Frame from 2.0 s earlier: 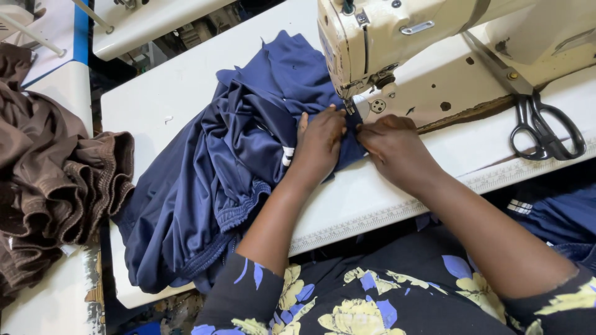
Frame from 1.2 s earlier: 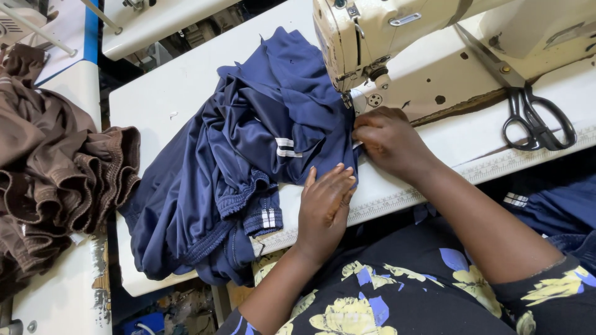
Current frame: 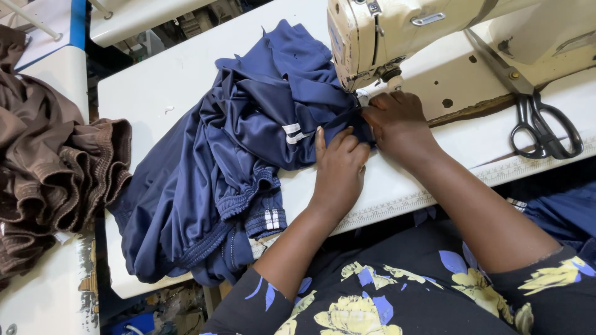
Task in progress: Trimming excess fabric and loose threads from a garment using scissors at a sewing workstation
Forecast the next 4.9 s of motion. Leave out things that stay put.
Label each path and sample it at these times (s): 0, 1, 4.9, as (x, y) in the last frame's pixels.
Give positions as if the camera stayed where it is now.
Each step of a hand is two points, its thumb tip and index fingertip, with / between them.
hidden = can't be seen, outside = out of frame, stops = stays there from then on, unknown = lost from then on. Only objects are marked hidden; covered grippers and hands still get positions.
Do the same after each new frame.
navy blue garment with white stripes: (248, 151) (247, 156) (222, 144)
left hand: (365, 160)/(365, 154) (364, 153)/(366, 144) (339, 89)/(332, 92)
right hand: (368, 118)/(363, 117) (373, 148)/(376, 146) unknown

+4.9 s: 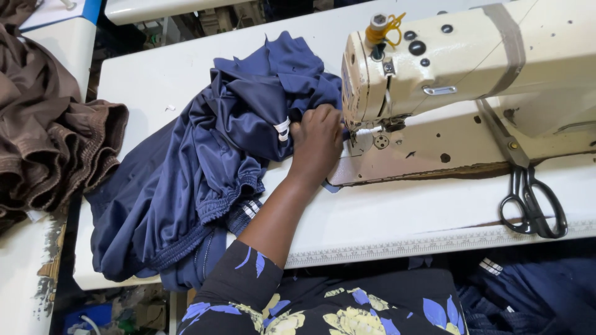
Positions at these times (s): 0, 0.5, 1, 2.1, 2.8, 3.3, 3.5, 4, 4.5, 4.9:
navy blue garment with white stripes: (216, 156) (178, 178) (159, 218) (150, 247) (151, 232) (153, 223) (151, 221) (154, 230) (205, 259) (267, 278)
black-handled scissors: (521, 171) (521, 171) (524, 178) (381, 276) (521, 165) stops
left hand: (346, 124)/(338, 125) (267, 120)/(264, 115) (263, 217)/(258, 216) (237, 225)/(238, 235) (235, 219)/(239, 226) (242, 216)/(246, 219) (241, 216)/(244, 218) (241, 222)/(243, 224) (356, 294)/(362, 291) (245, 294)/(229, 303)

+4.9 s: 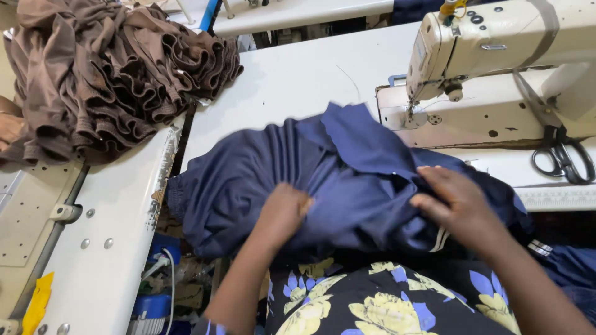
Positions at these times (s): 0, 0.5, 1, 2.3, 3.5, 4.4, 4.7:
navy blue garment with white stripes: (335, 191) (349, 220) (390, 250) (406, 240) (374, 230) (372, 251) (362, 258)
left hand: (317, 202)/(301, 212) (310, 162)/(314, 161) (325, 171)/(326, 173) unknown
right hand: (422, 199)/(423, 169) (444, 210)/(440, 202) (491, 234)/(487, 239) (502, 125)/(508, 122) (391, 188)/(406, 158) (379, 218)/(379, 204) (365, 230)/(374, 201)

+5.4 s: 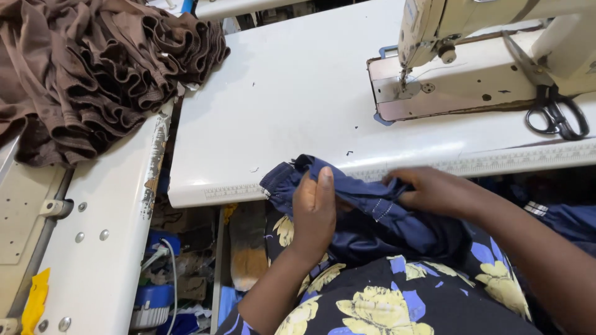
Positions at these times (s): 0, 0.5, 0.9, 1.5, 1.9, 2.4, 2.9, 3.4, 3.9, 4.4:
navy blue garment with white stripes: (372, 214) (367, 219) (362, 216) (345, 218) (355, 218) (347, 212) (355, 211) (353, 210) (348, 116) (390, 167)
left hand: (323, 171)/(332, 185) (334, 179)/(342, 193) (323, 184)/(335, 188) (302, 175)/(309, 184) (311, 178)/(315, 191) (310, 175)/(318, 172) (328, 179)/(337, 158) (325, 154)/(326, 153) outside (399, 71)/(392, 72)
right hand: (395, 195)/(389, 182) (378, 193)/(369, 181) (382, 170)/(373, 156) (361, 203)/(357, 193) (371, 170)/(363, 162) (357, 209)/(364, 195) (390, 196)/(381, 187) (391, 203)/(387, 198) (380, 16)/(358, 26) (412, 124)/(410, 121)

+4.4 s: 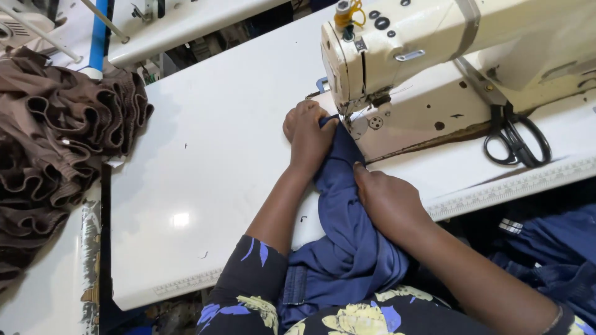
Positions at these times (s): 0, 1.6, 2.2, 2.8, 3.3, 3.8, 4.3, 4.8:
navy blue garment with white stripes: (346, 233) (352, 210) (353, 206) (355, 231) (355, 262) stops
left hand: (336, 119)/(329, 119) (361, 135)/(337, 107) (363, 143)/(335, 105) (337, 172)/(327, 163) (343, 218)/(334, 207) (340, 216)/(332, 207) (340, 214)/(332, 204) (339, 212)/(329, 203)

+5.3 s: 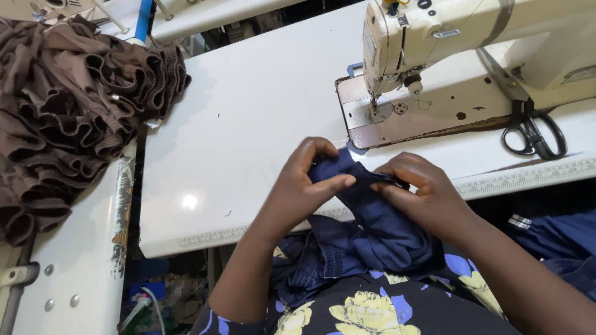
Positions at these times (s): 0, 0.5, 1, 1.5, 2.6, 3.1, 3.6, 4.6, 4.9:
navy blue garment with white stripes: (372, 228) (365, 257) (359, 249) (344, 205) (370, 197) (369, 192) (375, 191) (359, 193) (354, 218)
left hand: (351, 179)/(333, 153) (328, 197)/(326, 194) (312, 174)/(314, 178) (298, 51)/(301, 53) (376, 88)/(374, 81) (365, 72)/(362, 72) (375, 210)/(346, 184) (342, 191)/(327, 182) (365, 179)/(350, 178)
right hand: (377, 186)/(371, 176) (379, 223)/(377, 208) (388, 225)/(383, 227) (357, 154)/(354, 158) (392, 139)/(391, 129) (386, 127)/(388, 128) (383, 123)/(381, 115) (412, 197)/(416, 190) (362, 230)/(369, 223)

